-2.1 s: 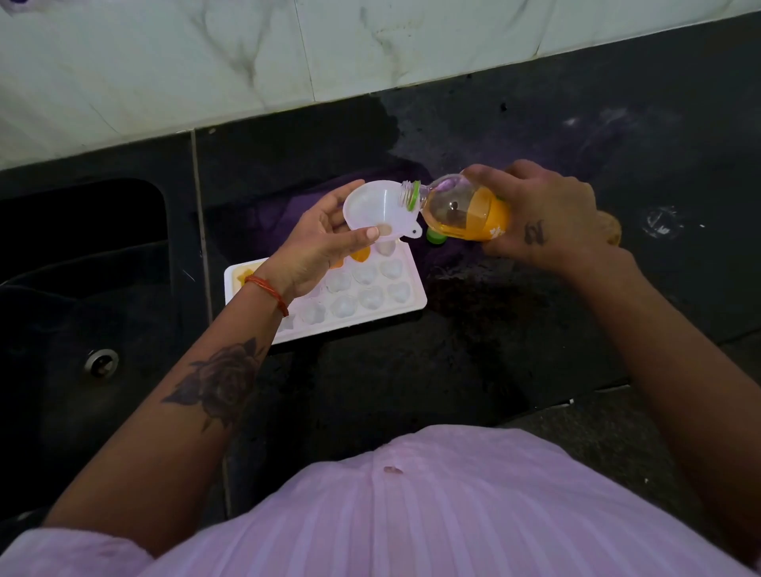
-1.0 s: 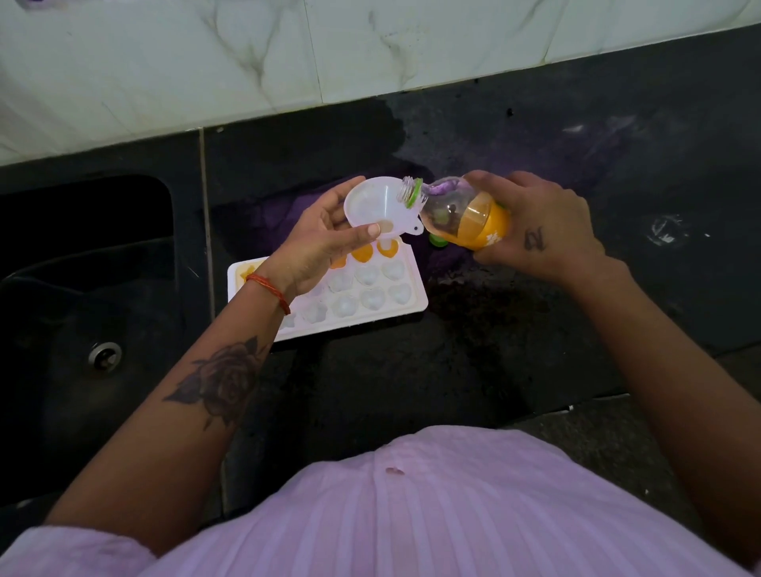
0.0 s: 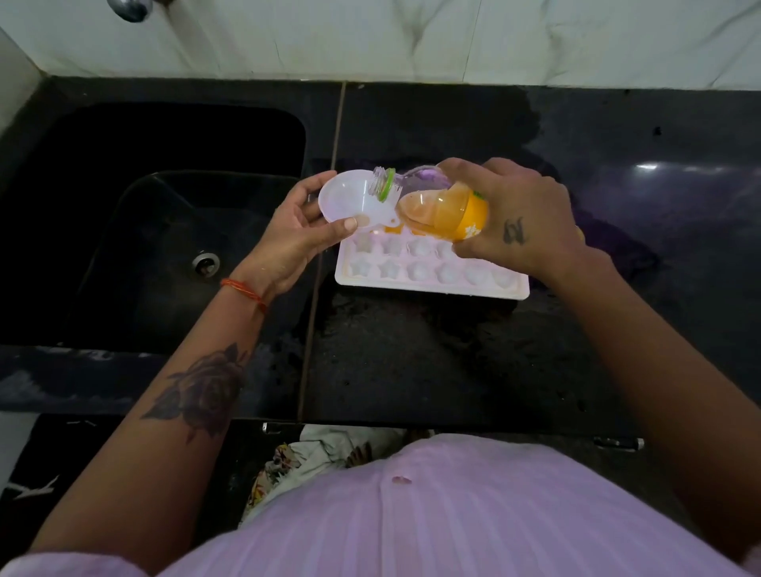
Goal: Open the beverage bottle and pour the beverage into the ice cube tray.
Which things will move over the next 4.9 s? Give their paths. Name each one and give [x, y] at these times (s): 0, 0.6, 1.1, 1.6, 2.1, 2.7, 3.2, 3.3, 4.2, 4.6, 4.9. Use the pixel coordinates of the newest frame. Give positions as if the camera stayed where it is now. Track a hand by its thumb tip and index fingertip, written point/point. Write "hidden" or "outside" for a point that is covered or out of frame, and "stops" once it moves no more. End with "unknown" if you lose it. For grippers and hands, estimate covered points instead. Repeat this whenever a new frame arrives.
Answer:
clear bottle with orange label: [478, 214] [481, 213] [480, 208] [497, 220] [519, 234] [519, 227] [517, 223] [517, 224] [555, 239] stops
small white plastic funnel: [356, 200] [356, 206] [357, 206] [361, 202] [392, 209] [391, 208] [389, 204] [391, 201] [424, 210] [425, 209] [426, 204]
left hand: [358, 229]/[339, 180] [354, 234]/[342, 187] [354, 233]/[342, 185] [357, 231]/[351, 181] [390, 237]/[382, 185] [387, 235]/[382, 184] [385, 231]/[380, 180] [386, 227]/[382, 176] [417, 238]/[415, 185] [419, 236]/[417, 185] [419, 230]/[419, 180]
right hand: [449, 245]/[445, 165] [461, 235]/[443, 162] [460, 230]/[442, 155] [467, 249]/[468, 169] [489, 259]/[490, 177] [497, 245]/[485, 171] [485, 250]/[486, 169] [483, 253]/[489, 168] [520, 259]/[524, 181] [519, 256]/[525, 177] [521, 264]/[527, 182]

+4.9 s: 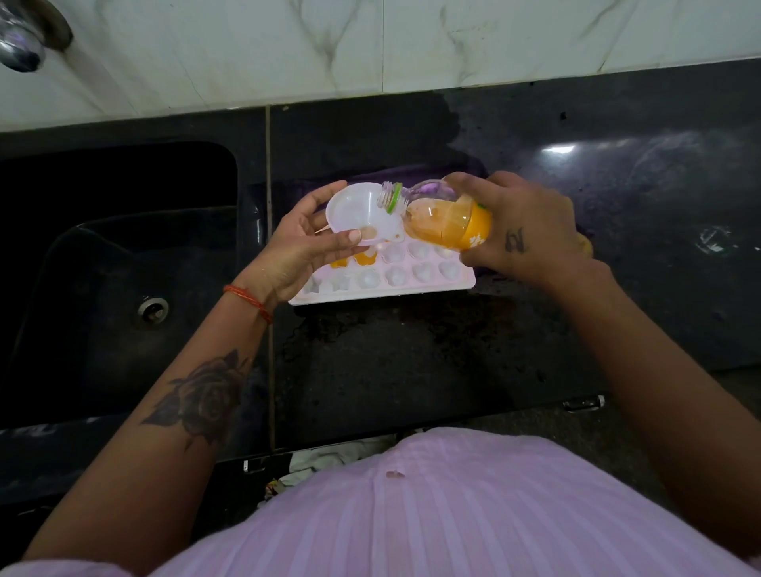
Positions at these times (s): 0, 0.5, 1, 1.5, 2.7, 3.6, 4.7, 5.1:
clear bottle with orange label: [485, 225] [513, 232] [519, 229] [516, 228] [548, 237] [551, 236] [581, 238] [575, 238]
small white plastic funnel: [361, 213] [387, 212] [392, 215] [390, 210] [424, 213] [427, 202] [453, 212] [449, 205]
left hand: [358, 239]/[351, 191] [382, 237]/[379, 189] [386, 239]/[384, 190] [386, 233]/[381, 191] [417, 236]/[415, 192] [419, 224]/[418, 181] [449, 232]/[446, 188] [443, 227]/[441, 184]
right hand: [459, 256]/[450, 178] [483, 253]/[481, 181] [499, 243]/[484, 175] [487, 250]/[484, 175] [524, 248]/[517, 183] [518, 263]/[527, 178] [555, 248]/[554, 180] [541, 260]/[550, 181]

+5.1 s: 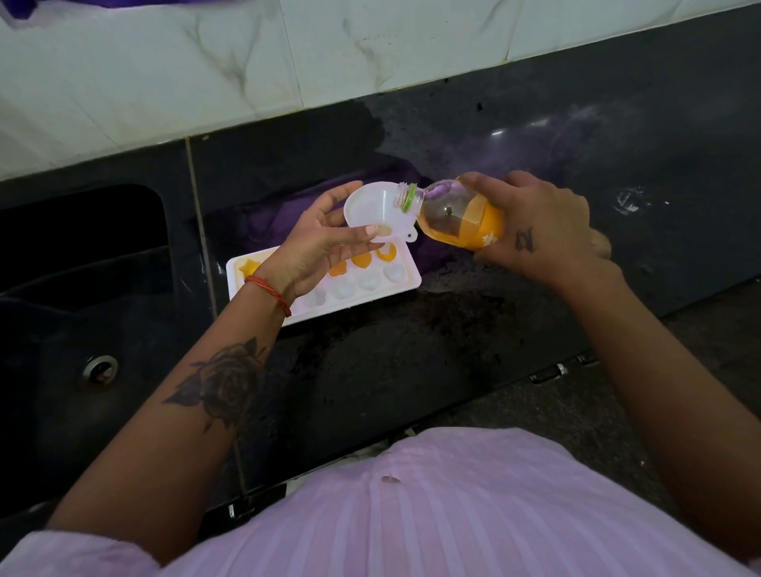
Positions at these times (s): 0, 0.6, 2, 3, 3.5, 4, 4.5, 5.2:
clear bottle with orange label: [499, 224] [417, 236] [353, 249] [392, 254] [393, 249] [396, 251] [417, 256] [415, 251]
small white plastic funnel: [378, 212] [287, 233] [227, 281] [265, 273] [266, 271] [264, 259] [291, 267] [290, 262]
left hand: [376, 234]/[367, 192] [282, 261]/[275, 211] [222, 311]/[213, 259] [258, 303]/[253, 251] [260, 300]/[256, 250] [258, 290]/[253, 238] [284, 296]/[279, 246] [284, 290]/[280, 239]
right hand: [474, 250]/[466, 174] [395, 269]/[375, 187] [347, 263]/[298, 210] [384, 276]/[344, 208] [385, 265]/[342, 204] [379, 280]/[350, 201] [404, 273]/[370, 209] [400, 278]/[371, 203]

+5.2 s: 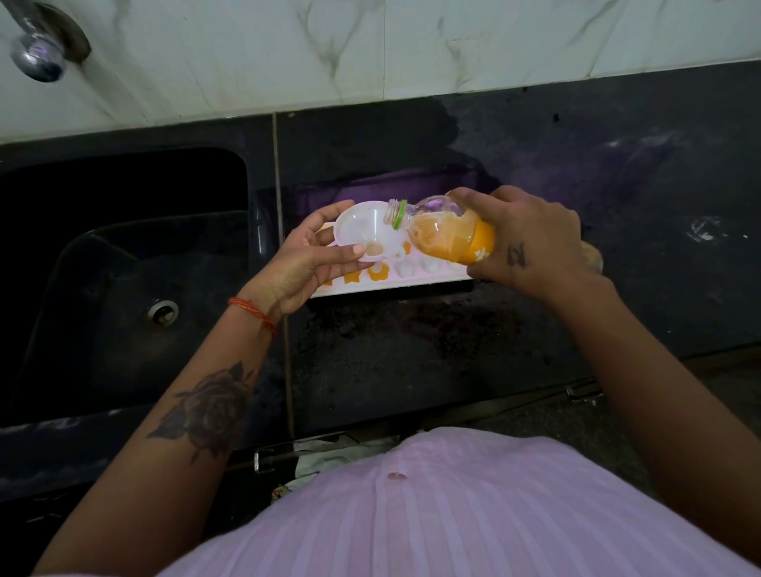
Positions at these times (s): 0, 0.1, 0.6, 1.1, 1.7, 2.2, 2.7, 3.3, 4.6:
clear bottle with orange label: [489, 238] [494, 239] [523, 244] [527, 241] [535, 243] [558, 242] [555, 240] [574, 248] [564, 236]
small white plastic funnel: [369, 231] [372, 230] [412, 229] [419, 229] [432, 219] [456, 215] [453, 212] [482, 207] [499, 190]
left hand: [362, 255]/[361, 210] [364, 255]/[363, 209] [393, 255]/[392, 211] [397, 256]/[393, 213] [406, 247]/[405, 204] [425, 247]/[424, 205] [424, 244]/[425, 204] [444, 242]/[445, 199] [454, 229]/[453, 192]
right hand: [469, 262]/[454, 186] [471, 264]/[461, 186] [493, 262]/[489, 191] [507, 253]/[492, 187] [505, 269]/[505, 188] [532, 254]/[526, 188] [526, 252]/[522, 186] [538, 260]/[548, 191] [532, 258]/[553, 172]

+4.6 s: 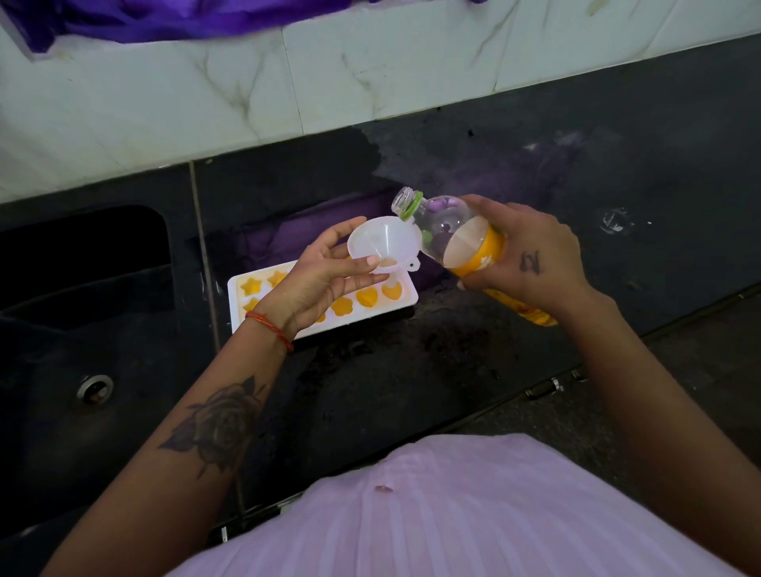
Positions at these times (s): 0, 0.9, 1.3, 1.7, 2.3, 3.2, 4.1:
clear bottle with orange label: [483, 256] [366, 143] [361, 168] stops
small white plastic funnel: [384, 245] [252, 186] [265, 204] [262, 196] stops
green bottle cap: [426, 239] [426, 239] [426, 239] [426, 239] [400, 109] [359, 81] [351, 85]
left hand: [376, 266]/[373, 227] [263, 207]/[230, 168] [279, 225]/[250, 181] [334, 183]/[295, 134] [380, 171]/[337, 108] [377, 164]/[343, 121] [374, 163]/[340, 106]
right hand: [456, 283]/[460, 198] [333, 150]/[368, 89] [331, 175]/[369, 121] [391, 211]/[400, 168] [393, 123]/[388, 95] [324, 88]/[365, 83] [345, 85]/[331, 71]

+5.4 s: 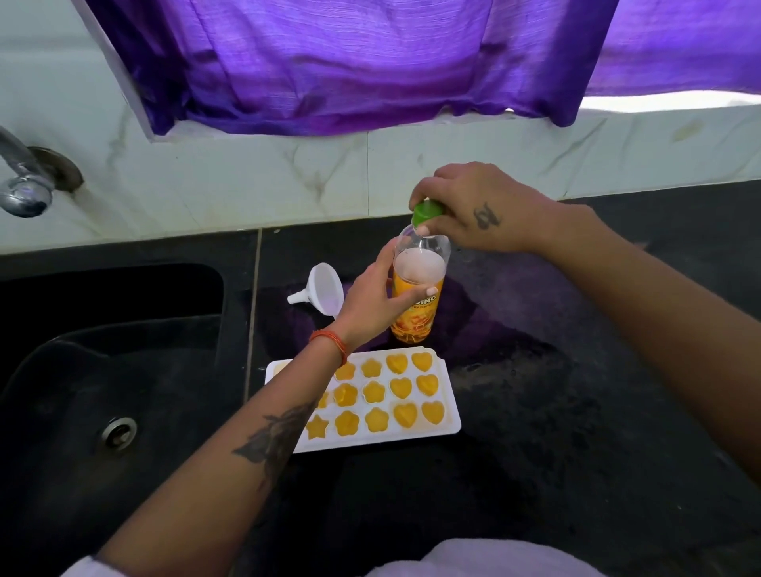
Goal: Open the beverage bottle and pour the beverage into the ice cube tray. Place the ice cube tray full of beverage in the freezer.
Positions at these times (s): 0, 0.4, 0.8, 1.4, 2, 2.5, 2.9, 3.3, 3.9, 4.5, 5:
clear bottle with orange label: [419, 281] [417, 283] [419, 284] [418, 281] [394, 194] [394, 188] [393, 187] [393, 187] [393, 187] hidden hidden
small white plastic funnel: [320, 290] [320, 290] [320, 290] [320, 290] [320, 290] [321, 285] [324, 219] [316, 233] [301, 248] hidden hidden
green bottle cap: [427, 213] [427, 213] [435, 212] [426, 215] [394, 130] [397, 124] [396, 125] [396, 125] [396, 125] hidden hidden
left hand: [435, 285]/[409, 230] [428, 285]/[406, 241] [430, 285]/[408, 244] [412, 301]/[400, 259] [289, 271]/[300, 235] [298, 303]/[304, 293] [308, 220]/[304, 214] [314, 220]/[308, 204] [254, 407]/[217, 368] outside unknown
right hand: [413, 219]/[409, 196] [404, 218]/[414, 195] [413, 210]/[429, 199] [398, 313]/[443, 228] [377, 218]/[405, 183] [386, 226]/[419, 192] [420, 272]/[445, 244] [427, 282]/[443, 256] [294, 366]/[293, 315] outside unknown

